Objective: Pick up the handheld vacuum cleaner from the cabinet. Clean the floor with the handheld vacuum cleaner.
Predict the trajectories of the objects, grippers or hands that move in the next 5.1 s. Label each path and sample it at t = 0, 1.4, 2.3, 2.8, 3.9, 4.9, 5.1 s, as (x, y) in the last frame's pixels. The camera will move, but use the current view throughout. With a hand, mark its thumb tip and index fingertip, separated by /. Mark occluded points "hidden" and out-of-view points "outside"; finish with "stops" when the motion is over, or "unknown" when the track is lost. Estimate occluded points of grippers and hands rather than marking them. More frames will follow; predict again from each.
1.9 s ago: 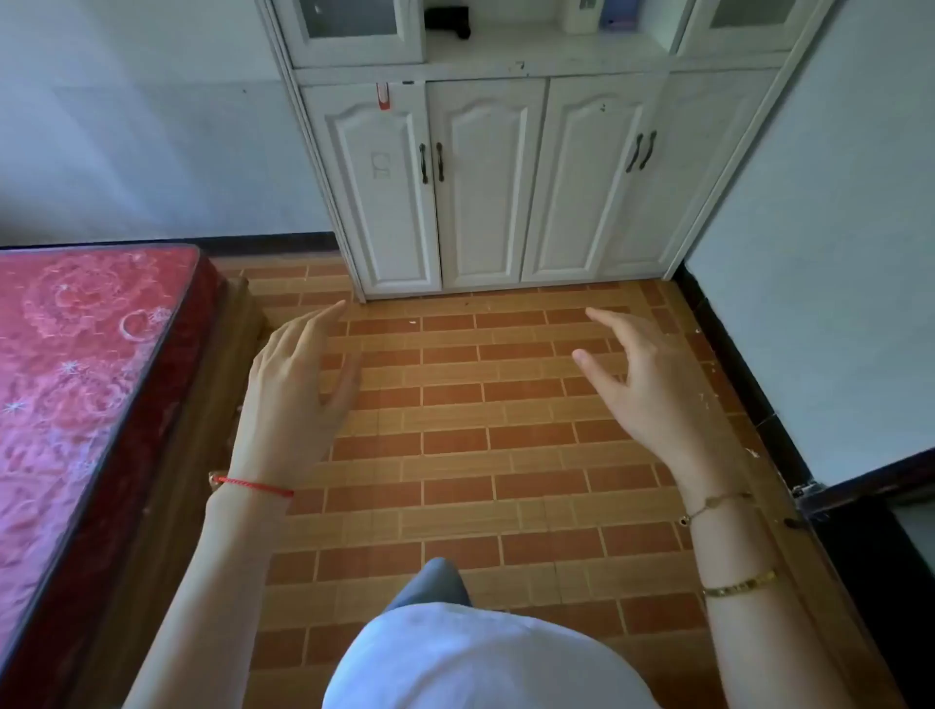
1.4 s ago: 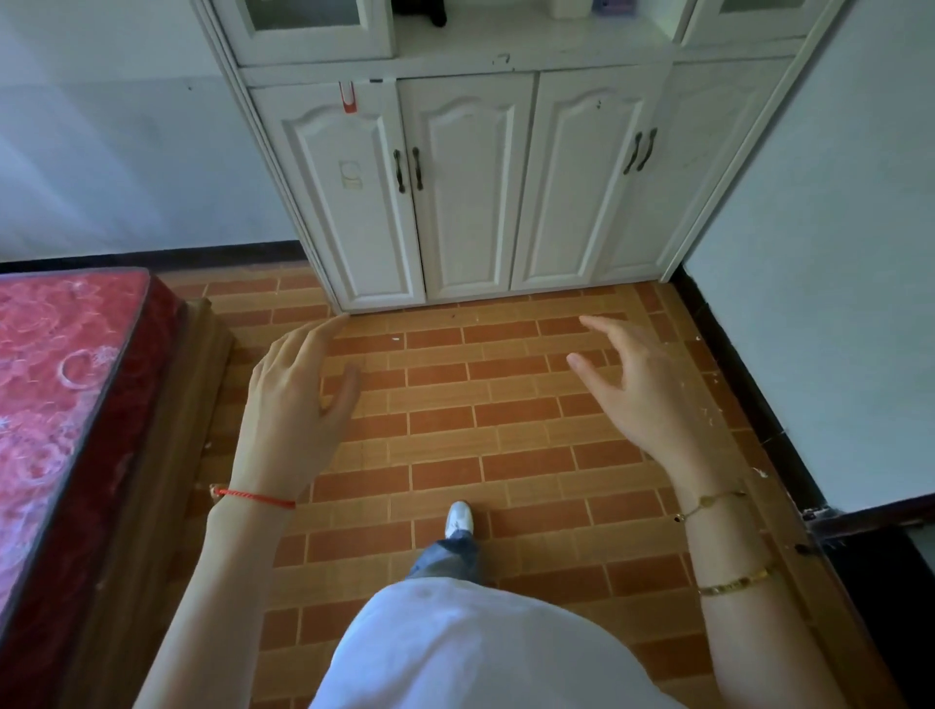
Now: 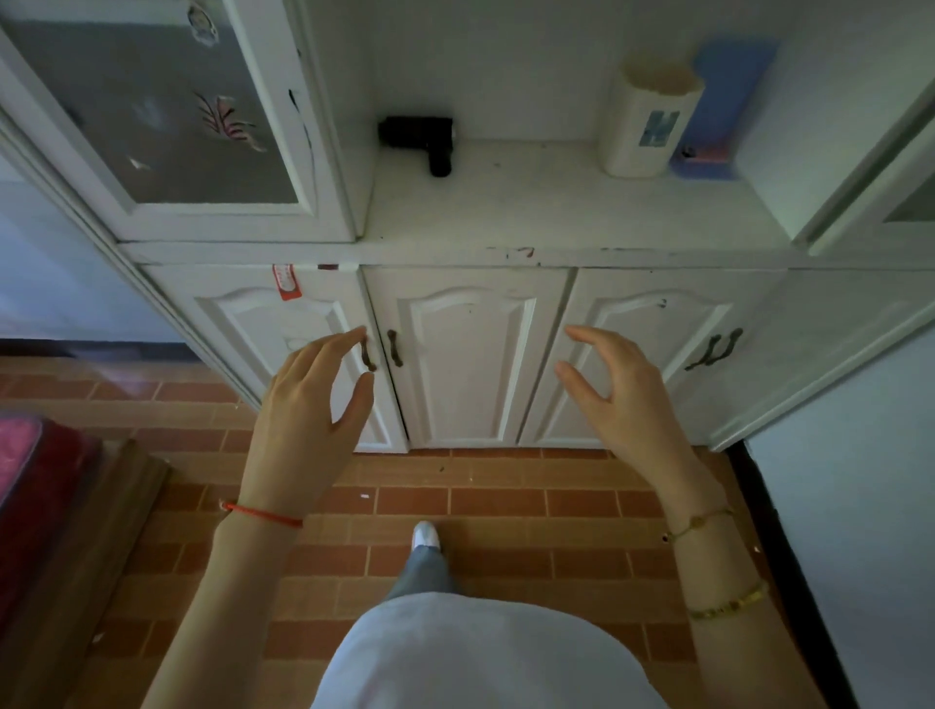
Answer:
black handheld vacuum cleaner: (425, 136) (427, 121) (480, 109) (551, 167) (815, 314) outside outside
left hand: (367, 380)/(358, 333) (400, 161)/(399, 143) (422, 157)/(424, 137) (467, 184)/(473, 171) (687, 284)/(691, 275) outside/(933, 339) outside
right hand: (557, 366)/(566, 327) (433, 133)/(447, 150) (480, 129)/(476, 137) (538, 194)/(537, 196) (773, 343)/(772, 346) outside outside

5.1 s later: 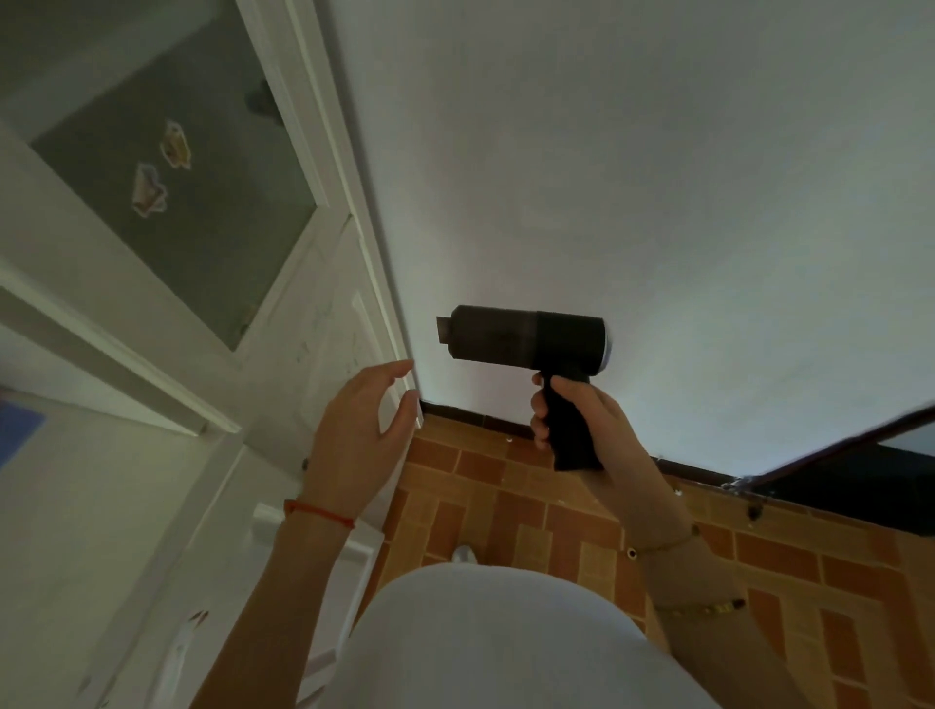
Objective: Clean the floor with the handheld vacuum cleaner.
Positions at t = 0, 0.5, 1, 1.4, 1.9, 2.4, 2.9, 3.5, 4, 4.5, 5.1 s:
black handheld vacuum cleaner: (542, 344) (523, 308) (542, 296) (544, 287) (536, 286) (538, 291) (538, 293) (532, 320) (530, 357) (512, 413) (485, 446)
left hand: (418, 386)/(403, 365) (438, 343)/(429, 326) (456, 340)/(444, 325) (460, 333)/(448, 319) (462, 290)/(457, 293) (461, 296)/(454, 292) (445, 291)/(443, 293) (440, 341)/(425, 340) (441, 368)/(438, 367) (448, 428)/(448, 426) (449, 477)/(447, 469)
right hand: (543, 381)/(531, 384) (548, 319)/(511, 345) (542, 322)/(533, 338) (537, 319)/(532, 337) (565, 285)/(526, 329) (557, 303)/(530, 335) (555, 303)/(527, 332) (542, 338)/(525, 352) (527, 370)/(532, 381) (507, 422)/(514, 430) (481, 454)/(487, 460)

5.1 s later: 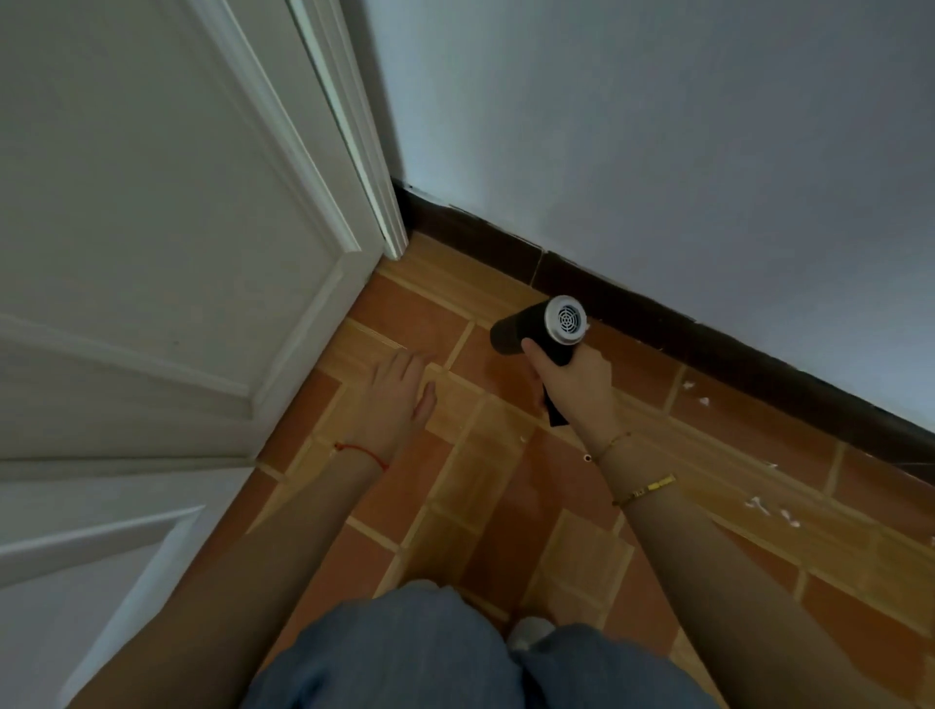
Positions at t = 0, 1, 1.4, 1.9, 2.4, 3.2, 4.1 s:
black handheld vacuum cleaner: (542, 327) (463, 309) (436, 275) (410, 278) (387, 292) (385, 319) (501, 324)
right hand: (527, 346)/(539, 364) (449, 327)/(465, 319) (419, 293)/(440, 272) (401, 301)/(415, 286) (381, 315)/(395, 309) (379, 343)/(388, 324) (485, 342)/(506, 318)

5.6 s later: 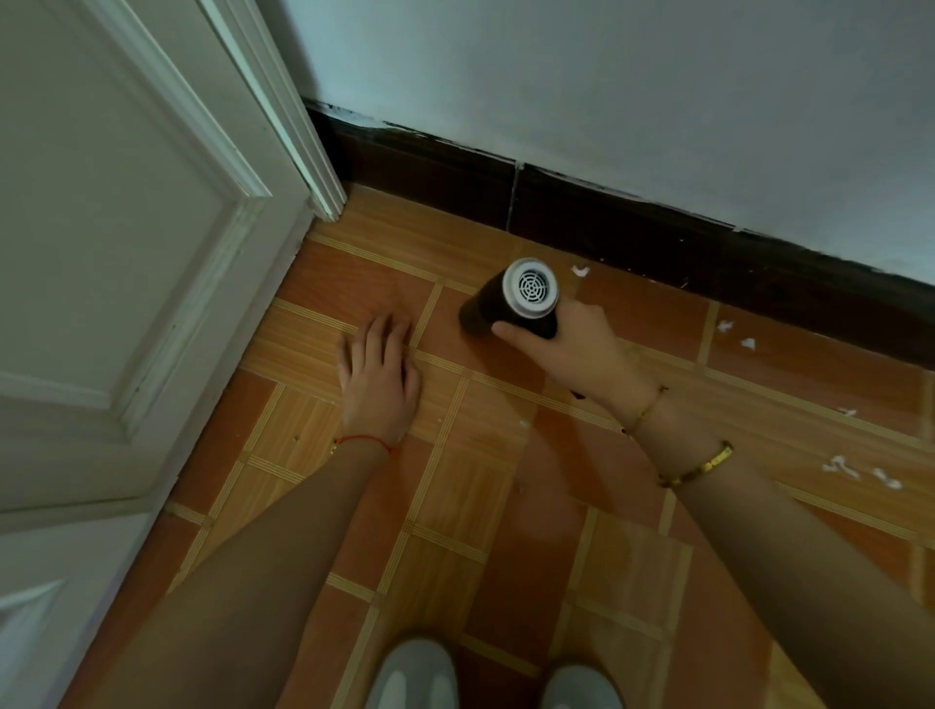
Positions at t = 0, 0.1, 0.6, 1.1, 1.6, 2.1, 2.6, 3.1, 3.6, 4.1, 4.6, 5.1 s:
black handheld vacuum cleaner: (511, 300) (518, 312) (477, 411) (610, 356) (590, 396) (587, 401) (659, 297) (640, 279) (677, 301) (689, 310) (641, 280) (508, 233)
left hand: (408, 356)/(401, 321) (407, 357)/(401, 320) (394, 393)/(389, 356) (450, 382)/(453, 351) (467, 390)/(466, 352) (468, 380)/(465, 351) (495, 364)/(489, 326) stops
right hand: (496, 326)/(513, 302) (501, 338)/(518, 310) (461, 443)/(473, 398) (588, 377)/(614, 352) (574, 422)/(585, 401) (574, 424)/(589, 417) (633, 309)/(667, 293) (614, 288)/(653, 271) (648, 315)/(688, 297) (660, 325)/(694, 307) (615, 295)/(650, 275) (487, 253)/(522, 224)

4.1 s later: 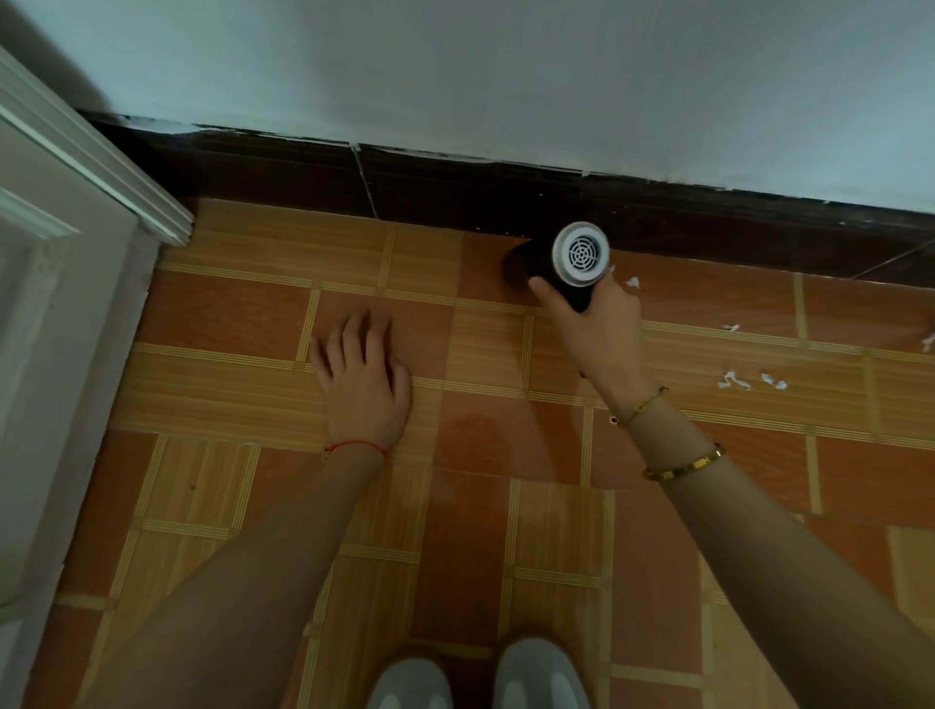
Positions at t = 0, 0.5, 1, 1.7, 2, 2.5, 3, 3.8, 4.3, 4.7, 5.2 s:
black handheld vacuum cleaner: (560, 262) (509, 241) (364, 220) (382, 209) (284, 202) (225, 193) (168, 240) (152, 322) (135, 361) (112, 410) (205, 313)
left hand: (393, 359)/(380, 321) (393, 359)/(377, 319) (391, 360)/(378, 315) (349, 369)/(342, 334) (291, 389)/(275, 354) (295, 392)/(278, 356) (295, 393)/(275, 354) (264, 441)/(236, 400) (269, 466)/(241, 425) (270, 466)/(248, 433) (259, 414)/(235, 388)
right hand: (534, 284)/(568, 258) (483, 262)/(520, 234) (343, 245)/(381, 206) (354, 233)/(391, 201) (260, 229)/(297, 191) (204, 228)/(237, 194) (154, 277)/(181, 238) (146, 361)/(164, 321) (123, 404)/(152, 357) (113, 457)/(145, 429) (206, 346)/(231, 323)

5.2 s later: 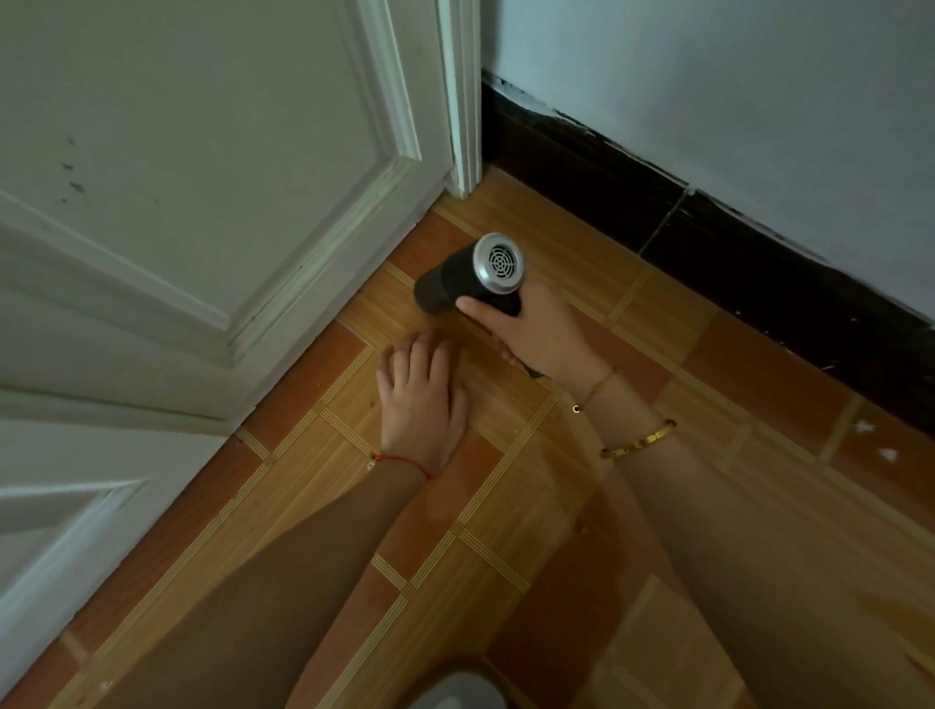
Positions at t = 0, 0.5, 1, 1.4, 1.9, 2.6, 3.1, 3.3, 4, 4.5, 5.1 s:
black handheld vacuum cleaner: (473, 276) (481, 235) (570, 214) (703, 286) (693, 372) (911, 491) outside outside outside outside outside
left hand: (456, 380)/(446, 346) (474, 369)/(463, 329) (477, 369)/(462, 330) (480, 370)/(461, 335) (544, 407)/(554, 369) (706, 453)/(712, 417) (702, 456)/(710, 420) (699, 456)/(708, 420) (701, 457)/(708, 421) (703, 456)/(710, 421) (703, 458)/(702, 422)
right hand: (463, 306)/(482, 294) (462, 262)/(491, 236) (538, 232)/(576, 210) (668, 299)/(715, 280) (669, 397)/(696, 360) (873, 498)/(932, 486) (918, 476)/outside outside outside outside outside

